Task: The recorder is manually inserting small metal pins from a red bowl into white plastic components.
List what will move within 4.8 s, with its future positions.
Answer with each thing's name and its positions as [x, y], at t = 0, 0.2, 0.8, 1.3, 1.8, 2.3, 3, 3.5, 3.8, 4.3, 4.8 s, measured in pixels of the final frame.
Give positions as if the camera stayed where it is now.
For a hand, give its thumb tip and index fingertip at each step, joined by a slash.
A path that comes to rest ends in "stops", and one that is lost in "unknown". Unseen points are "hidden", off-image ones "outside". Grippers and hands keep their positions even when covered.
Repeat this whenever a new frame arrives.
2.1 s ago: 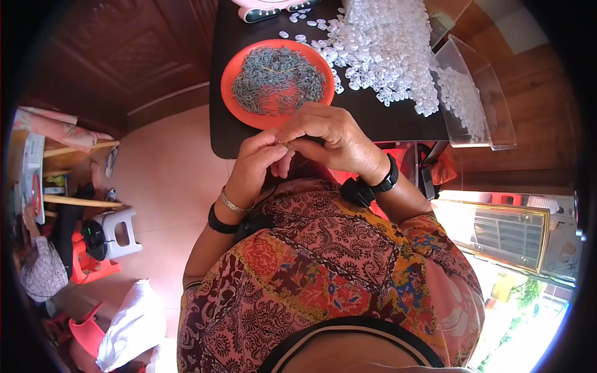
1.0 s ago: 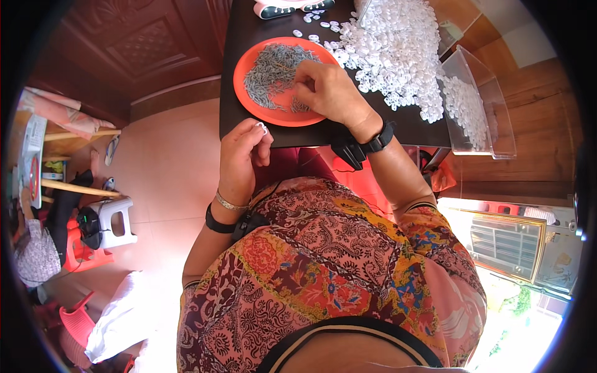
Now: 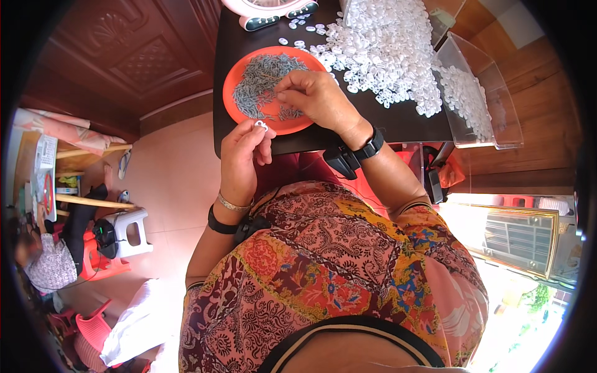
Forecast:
white plastic cord-lock insert: [261, 124] [259, 124] [258, 123] [261, 110] [265, 99] [259, 77] [271, 74] [266, 64] [266, 66] [247, 73] [225, 110]
small metal spring pin: [272, 94] [271, 94] [273, 92] [271, 92] [267, 92] [266, 79] hidden hidden hidden hidden hidden
left hand: [258, 126]/[270, 137] [256, 126]/[268, 137] [256, 127]/[266, 136] [259, 111]/[267, 115] [263, 102]/[272, 102] [252, 78]/[266, 84] [266, 74]/[276, 88] [262, 66]/[274, 76] [259, 68]/[272, 77] [242, 73]/[253, 78] [221, 112]/[231, 116]
right hand: [281, 97]/[279, 94] [279, 95]/[281, 92] [279, 90]/[283, 94] [276, 88]/[277, 98] [270, 90]/[270, 97] [275, 82]/[272, 82] [284, 84]/[281, 80] [283, 75]/[281, 69] [282, 81]/[279, 73] [286, 106]/[282, 101] [279, 99]/[281, 94]

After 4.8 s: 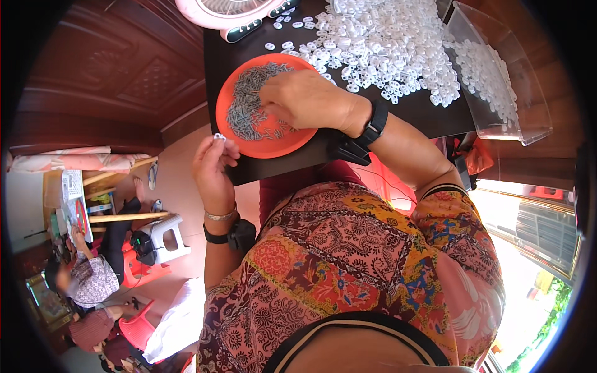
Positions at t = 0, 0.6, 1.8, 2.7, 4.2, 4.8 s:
white plastic cord-lock insert: [220, 137] [245, 100] hidden [264, 101] [264, 111] [266, 113]
small metal spring pin: hidden [261, 87] [260, 96] [261, 96] [262, 105] [267, 108]
left hand: [216, 140]/[227, 141] [244, 106]/[258, 111] unknown
right hand: [272, 114]/[274, 107] [264, 85]/[270, 93] [263, 96]/[267, 96] [265, 95]/[270, 96] [265, 109]/[271, 106] [328, 49]/[324, 47]

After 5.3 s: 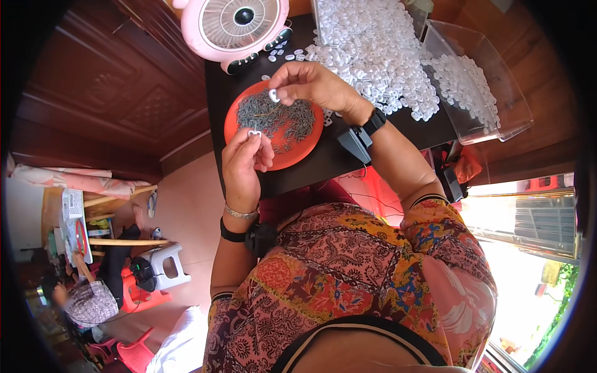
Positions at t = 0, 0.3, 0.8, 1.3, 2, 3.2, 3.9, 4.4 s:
white plastic cord-lock shell: [274, 95] [263, 118] [260, 123] [258, 124] [259, 122] [256, 128] [254, 122] [253, 127]
left hand: [253, 135]/[266, 146] [253, 130]/[266, 137] [247, 130]/[262, 134] [245, 131]/[261, 135] [255, 135]/[264, 147] [258, 132]/[271, 138] [251, 131]/[264, 129] [249, 131]/[259, 129]
right hand: [278, 95]/[271, 90] [268, 116]/[259, 111] [266, 123]/[256, 117] [263, 127]/[258, 122] [263, 118]/[256, 115] [262, 129]/[253, 126] [262, 137]/[252, 121] [262, 142]/[250, 126]

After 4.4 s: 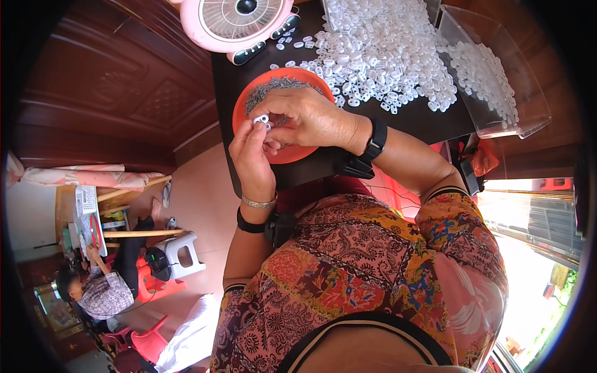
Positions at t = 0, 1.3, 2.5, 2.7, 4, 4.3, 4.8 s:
white plastic cord-lock insert: [267, 127] [262, 133] [280, 152] [313, 129] hidden hidden hidden
white plastic cord-lock shell: [261, 120] [262, 131] [280, 149] [313, 127] hidden hidden hidden
left hand: [257, 124]/[268, 121] [248, 132]/[267, 137] [260, 145]/[277, 160] [273, 149]/[287, 162] [257, 161]/[271, 171] [277, 179]/[287, 189] [299, 205]/[300, 191]
right hand: [271, 135]/[257, 119] [264, 142]/[264, 132] [275, 167]/[273, 146] [312, 140]/[316, 113] [343, 108]/[342, 101] [343, 107]/[343, 101] [354, 97]/[356, 92]

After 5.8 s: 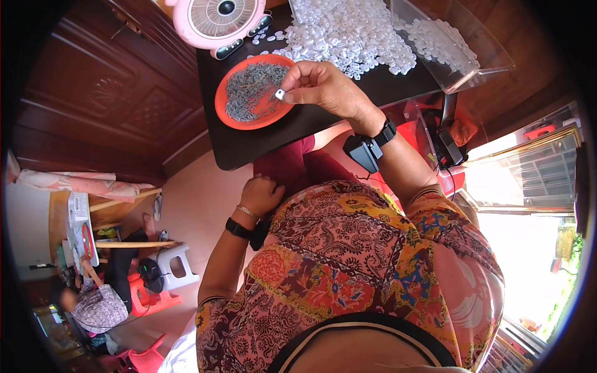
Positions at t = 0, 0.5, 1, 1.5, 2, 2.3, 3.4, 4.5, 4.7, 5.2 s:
white plastic cord-lock insert: [280, 94] [258, 127] [253, 147] [253, 145] [239, 147] [239, 150] [243, 131] [246, 143] [255, 143] [260, 140]
small metal spring pin: hidden hidden hidden hidden hidden hidden [242, 123] [247, 138] [256, 138] [262, 134]
white plastic cord-lock shell: hidden hidden hidden hidden hidden hidden hidden hidden [324, 71] [284, 93]
left hand: [279, 190]/[271, 189] [252, 137]/[261, 139] [247, 143]/[262, 148] [249, 146]/[258, 151] [236, 149]/[241, 154] [237, 152]/[243, 156] [244, 134]/[249, 137] [246, 145]/[249, 152] [252, 146]/[256, 154] [258, 141]/[263, 148]
right hand: [287, 100]/[285, 93] [263, 128]/[258, 125] [261, 144]/[256, 139] [260, 152]/[249, 141] [267, 103]/[264, 98] [264, 104]/[266, 102] [245, 115]/[246, 121] [318, 72]/[320, 65] [322, 75]/[325, 69] [288, 89]/[282, 89]

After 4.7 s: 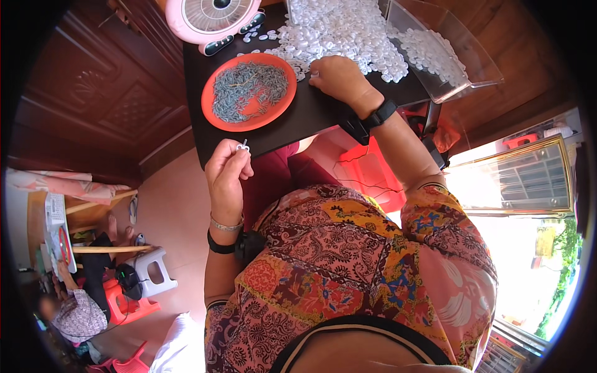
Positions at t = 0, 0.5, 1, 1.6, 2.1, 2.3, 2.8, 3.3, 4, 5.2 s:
white plastic cord-lock insert: [243, 147] [250, 144] [245, 146] [246, 146] [248, 146] [250, 150] [252, 151] [254, 153] hidden hidden
white plastic cord-lock shell: [314, 75] [276, 96] [246, 134] [247, 137] [248, 140] [249, 144] [252, 146] [254, 152] hidden hidden
left hand: [240, 150]/[244, 159] [248, 146]/[252, 153] [246, 147]/[248, 154] [245, 149]/[249, 157] [243, 147]/[252, 151] [240, 146]/[252, 149] [238, 147]/[253, 153] [240, 150]/[257, 155] [240, 147]/[258, 150] [253, 139]/[266, 144]
right hand: [312, 79]/[315, 72] [281, 91]/[275, 92] [253, 131]/[244, 128] [254, 137]/[248, 134] [255, 153]/[251, 136] [256, 156]/[251, 139] [252, 161]/[246, 141] [253, 163]/[250, 150] [421, 4]/outside [281, 93]/[283, 99]

